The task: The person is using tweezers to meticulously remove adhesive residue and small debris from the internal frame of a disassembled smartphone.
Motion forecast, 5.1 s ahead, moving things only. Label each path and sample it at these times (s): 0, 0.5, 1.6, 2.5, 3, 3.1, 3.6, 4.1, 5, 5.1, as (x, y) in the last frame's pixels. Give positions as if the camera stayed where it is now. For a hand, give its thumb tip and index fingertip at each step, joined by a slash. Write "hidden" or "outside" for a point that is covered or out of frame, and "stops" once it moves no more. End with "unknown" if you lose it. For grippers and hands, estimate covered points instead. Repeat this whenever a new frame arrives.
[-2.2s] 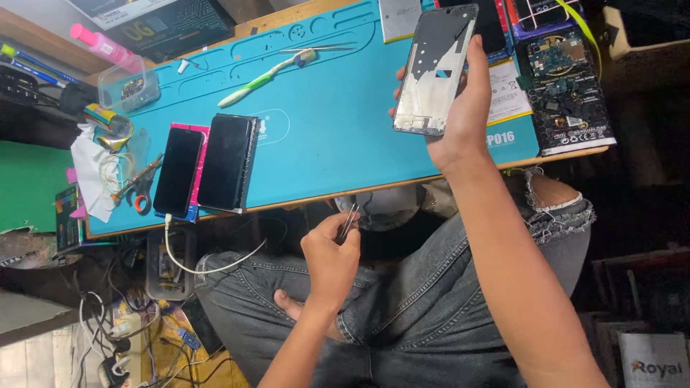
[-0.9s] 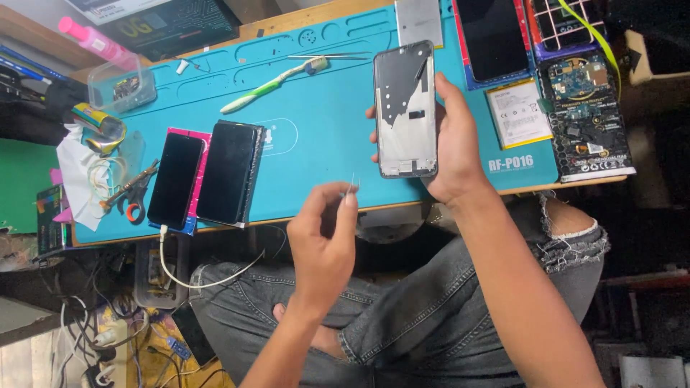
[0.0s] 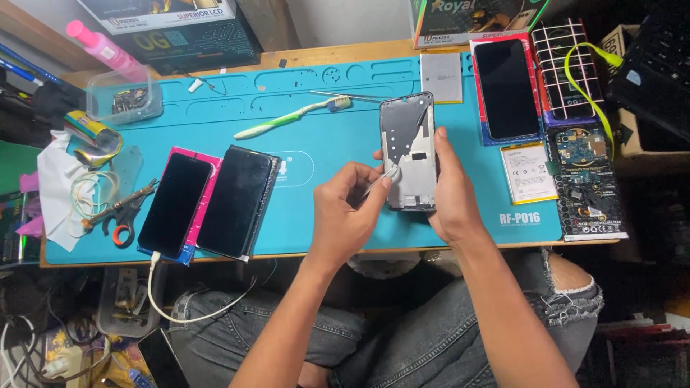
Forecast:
left hand: (385, 181)/(381, 189) (384, 179)/(380, 190) (386, 181)/(379, 192) (384, 180)/(377, 193) (387, 178)/(379, 190) (387, 179)/(381, 189) (388, 181)/(381, 192) (387, 176)/(379, 189) (406, 179)/(390, 170) (406, 174)/(397, 171)
right hand: (434, 127)/(397, 134) (433, 130)/(398, 135) (435, 129)/(400, 135) (441, 129)/(400, 137) (439, 132)/(394, 139) (439, 132)/(394, 139) (437, 135)/(390, 144) (423, 136)/(387, 138) (449, 137)/(413, 144) (451, 138)/(416, 146)

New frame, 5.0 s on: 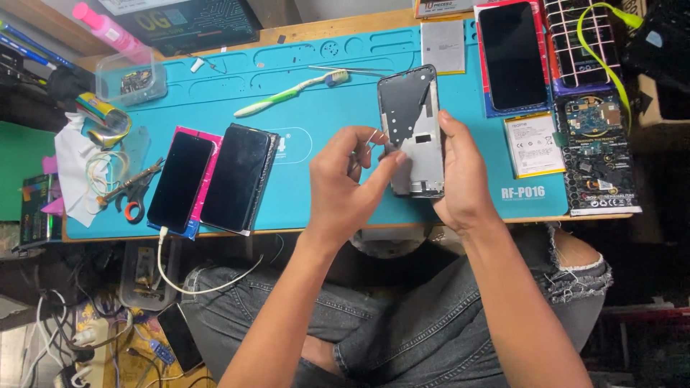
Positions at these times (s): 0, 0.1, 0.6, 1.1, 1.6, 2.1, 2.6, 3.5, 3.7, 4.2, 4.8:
silver and black smartphone frame: (412, 133) (414, 133) (414, 135) (416, 143) (442, 129) (438, 129) (434, 134) (427, 137) (424, 139) (431, 133) (442, 139)
curved metal tweezers: (361, 151) (365, 146) (392, 138) (397, 141) (384, 149) (387, 155) (383, 154) (379, 159) (377, 161) (357, 161) (377, 141)
left hand: (398, 153)/(382, 144) (399, 148)/(389, 144) (396, 147)/(394, 147) (390, 145)/(389, 140) (390, 145)/(399, 148) (398, 149)/(394, 137) (398, 154)/(401, 143) (390, 160)/(396, 145) (388, 164)/(394, 152) (388, 157)/(383, 154) (419, 132)/(410, 143)
right hand: (444, 108)/(409, 118) (447, 109)/(411, 120) (436, 116)/(409, 115) (436, 111)/(404, 125) (484, 106)/(416, 91) (480, 94)/(421, 91) (470, 98)/(421, 96) (463, 91)/(412, 105) (448, 98)/(406, 108) (470, 107)/(410, 94) (501, 150)/(418, 96)

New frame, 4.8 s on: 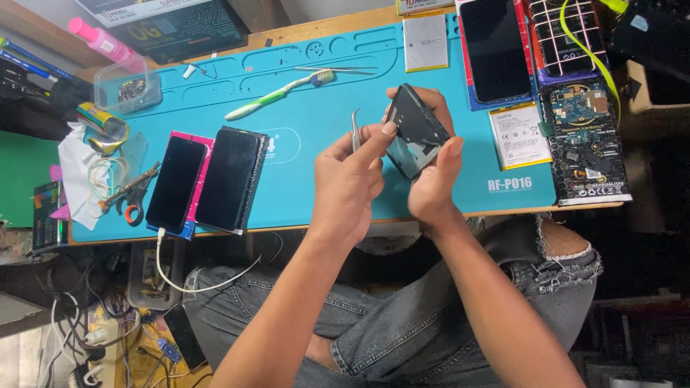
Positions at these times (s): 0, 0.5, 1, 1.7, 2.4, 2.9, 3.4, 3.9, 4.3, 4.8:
curved metal tweezers: (356, 138) (361, 137) (352, 141) (361, 139) (362, 144) (366, 143) (359, 154) (386, 162) stops
left hand: (394, 127)/(389, 138) (388, 131)/(393, 141) (385, 135)/(384, 139) (387, 134)/(391, 145) (405, 140)/(396, 141) (396, 139)/(396, 148) (380, 141)/(390, 137) (397, 155)/(397, 161) (402, 152)/(394, 146) (403, 154)/(379, 122)
right hand: (469, 141)/(394, 92) (454, 147)/(388, 101) (473, 127)/(396, 90) (452, 148)/(390, 103) (472, 125)/(390, 97) (463, 131)/(390, 95) (472, 92)/(382, 90) (462, 86)/(387, 84) stops

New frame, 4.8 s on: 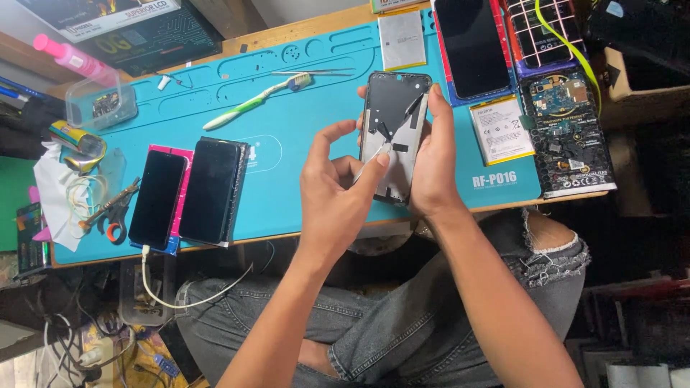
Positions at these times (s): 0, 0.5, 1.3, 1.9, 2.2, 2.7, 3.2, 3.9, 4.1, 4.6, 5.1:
silver and black smartphone frame: (394, 138) (393, 139) (393, 142) (379, 150) (381, 149) (382, 156) (377, 158) (386, 156) (380, 159) (375, 162) (376, 168)
curved metal tweezers: (369, 164) (369, 164) (361, 170) (357, 161) (348, 159) (355, 164) (368, 162) (339, 161) (349, 164) (342, 159) (334, 166)
left hand: (381, 158)/(357, 126) (384, 158)/(365, 136) (381, 163)/(368, 146) (373, 163)/(365, 150) (368, 160)/(362, 152) (374, 167)/(372, 165) (364, 166)/(367, 159) (355, 157)/(356, 149) (366, 161)/(366, 155) (356, 149)/(355, 154) (352, 159)/(356, 164)
right hand: (435, 86)/(361, 87) (437, 86)/(363, 88) (433, 92)/(362, 94) (410, 93)/(351, 105) (405, 94)/(356, 107) (396, 90)/(350, 118) (376, 101)/(357, 104) (404, 99)/(353, 117) (392, 99)/(354, 125) (382, 100)/(350, 126) (381, 112)/(348, 141)

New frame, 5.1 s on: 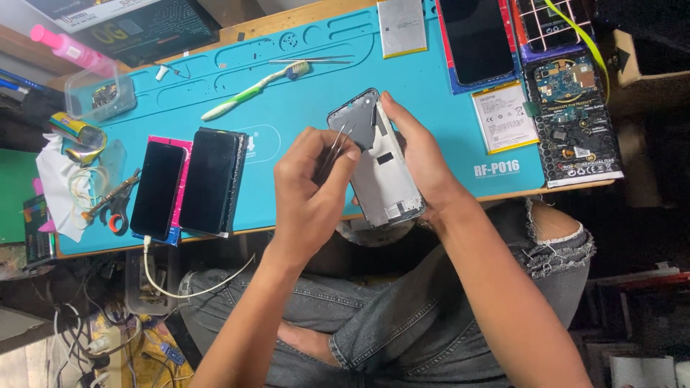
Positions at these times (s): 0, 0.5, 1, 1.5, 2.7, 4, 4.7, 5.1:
silver and black smartphone frame: (375, 156) (373, 157) (375, 156) (376, 159) (403, 125) (368, 167) (403, 138) (415, 133)
curved metal tweezers: (332, 154) (326, 156) (328, 150) (369, 146) (315, 165) (292, 198) (311, 229) (331, 232)
left hand: (350, 147)/(354, 152) (362, 156)/(348, 148) (348, 145)/(347, 140) (365, 153)/(363, 148) (316, 170)/(326, 195) (320, 189)/(318, 182) (328, 215)/(339, 220) (345, 226)/(350, 224)
right hand: (379, 97)/(347, 129) (378, 97)/(347, 124) (380, 96)/(367, 110) (374, 93)/(375, 92) (442, 64)/(368, 84) (324, 167)/(330, 143) (383, 103)/(369, 99) (440, 73)/(382, 90)

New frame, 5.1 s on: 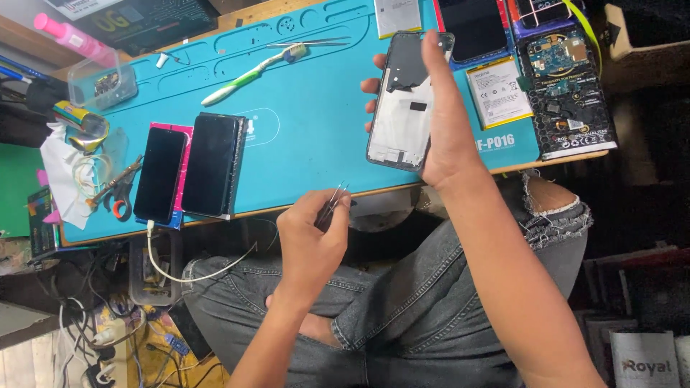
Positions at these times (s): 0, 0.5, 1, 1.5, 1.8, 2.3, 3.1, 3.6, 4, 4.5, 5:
silver and black smartphone frame: (409, 101) (481, 64) (480, 66) (486, 65) (475, 70) (454, 76) (375, 109) (377, 111) (377, 115) (374, 115) (367, 119)
curved metal tweezers: (330, 207) (380, 150) (381, 148) (349, 210) (347, 214) (335, 214) (340, 132) (338, 133) (331, 138) (310, 128) (330, 115)
left hand: (343, 200)/(348, 199) (397, 160)/(387, 158) (401, 158)/(389, 159) (371, 214)/(365, 222) (351, 211)/(346, 233) (358, 209)/(353, 219) (347, 124)/(341, 120) (348, 123)/(350, 129) (346, 130)/(347, 142) (341, 125)/(328, 123) (340, 117)/(340, 117)
right hand: (431, 37)/(376, 62) (576, 13)/(467, 3) (571, 17)/(464, 10) (576, 16)/(468, 15) (565, 23)/(459, 17) (528, 24)/(431, 18) (400, 58)/(340, 71) (400, 60)/(346, 66) (399, 63)/(345, 72) (394, 62)/(341, 74) (372, 64)/(344, 86)

